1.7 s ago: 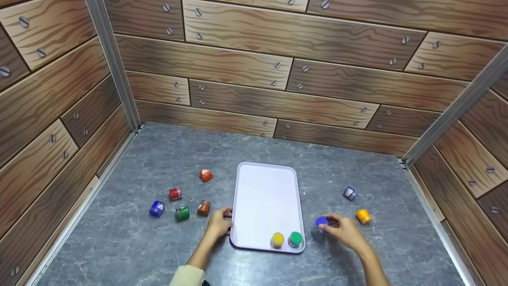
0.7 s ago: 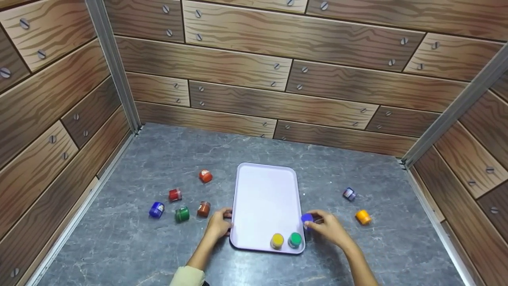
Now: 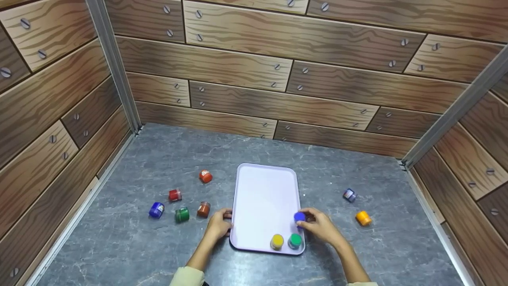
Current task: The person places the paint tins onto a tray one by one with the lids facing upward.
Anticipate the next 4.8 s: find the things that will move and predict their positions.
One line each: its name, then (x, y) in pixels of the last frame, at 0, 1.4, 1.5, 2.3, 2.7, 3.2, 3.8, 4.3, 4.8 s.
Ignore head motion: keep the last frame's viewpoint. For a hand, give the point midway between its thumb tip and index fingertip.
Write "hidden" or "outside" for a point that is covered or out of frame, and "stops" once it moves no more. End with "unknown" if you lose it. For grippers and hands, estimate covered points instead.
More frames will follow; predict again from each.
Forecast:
right hand: (304, 219) (301, 226) (302, 226) (327, 213) (345, 210) (367, 215) (369, 217) (367, 216) (362, 214)

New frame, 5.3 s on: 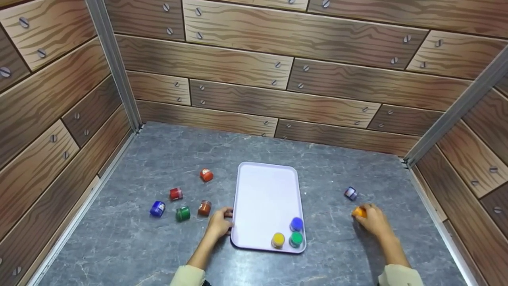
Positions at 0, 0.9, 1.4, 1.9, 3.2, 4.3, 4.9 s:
orange paint tin: (360, 212) (359, 214) (356, 213) (351, 213) (327, 207) (312, 204) (304, 204)
right hand: (362, 214) (362, 215) (359, 215) (352, 214) (329, 209) (315, 206) (308, 206)

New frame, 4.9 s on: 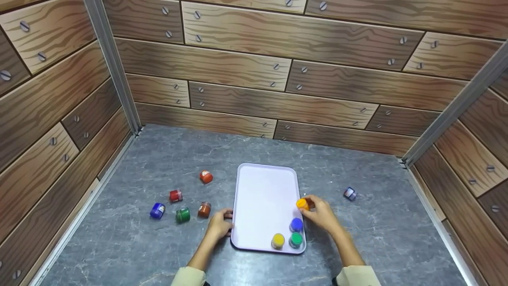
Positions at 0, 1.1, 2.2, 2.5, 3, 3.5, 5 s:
purple paint tin: (350, 194) (350, 194) (350, 194) (350, 194) (350, 194) (351, 194) (334, 192)
right hand: (307, 207) (302, 211) (306, 209) (315, 205) (347, 193) (356, 196) (340, 193)

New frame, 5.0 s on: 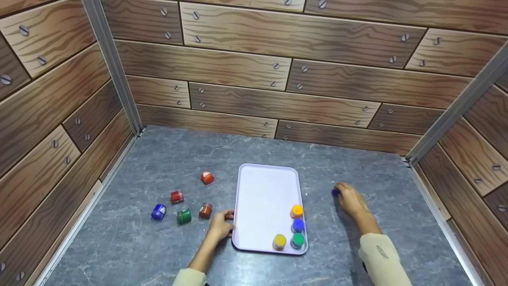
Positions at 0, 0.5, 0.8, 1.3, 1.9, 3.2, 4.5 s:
purple paint tin: (336, 192) (336, 192) (337, 192) (336, 193) (336, 193) (328, 191) (310, 191)
right hand: (342, 193) (343, 193) (342, 195) (342, 196) (342, 196) (333, 193) (314, 194)

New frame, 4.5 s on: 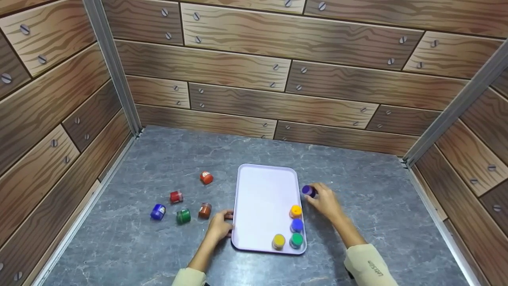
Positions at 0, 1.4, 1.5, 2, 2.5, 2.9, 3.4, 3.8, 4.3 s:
purple paint tin: (309, 191) (295, 196) stops
left hand: (241, 221) (241, 221) (241, 221) (241, 221) (241, 221) (241, 221) (242, 220) (241, 221) (228, 209)
right hand: (313, 194) (300, 196) (300, 197) (301, 199) (308, 199) (314, 220) (311, 225) stops

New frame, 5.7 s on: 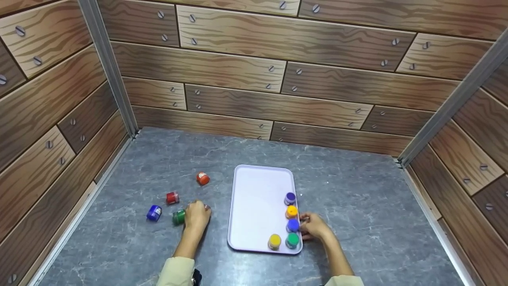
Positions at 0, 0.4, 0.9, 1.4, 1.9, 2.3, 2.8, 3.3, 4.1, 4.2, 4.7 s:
brown paint tin: (206, 207) (206, 207) (208, 206) (211, 207) (214, 208) (218, 209) (223, 210) (233, 213) (246, 222) (248, 223) (251, 225)
left hand: (216, 212) (216, 213) (219, 211) (221, 210) (226, 211) (230, 211) (236, 211) (244, 215) (255, 223) (256, 224) (260, 225)

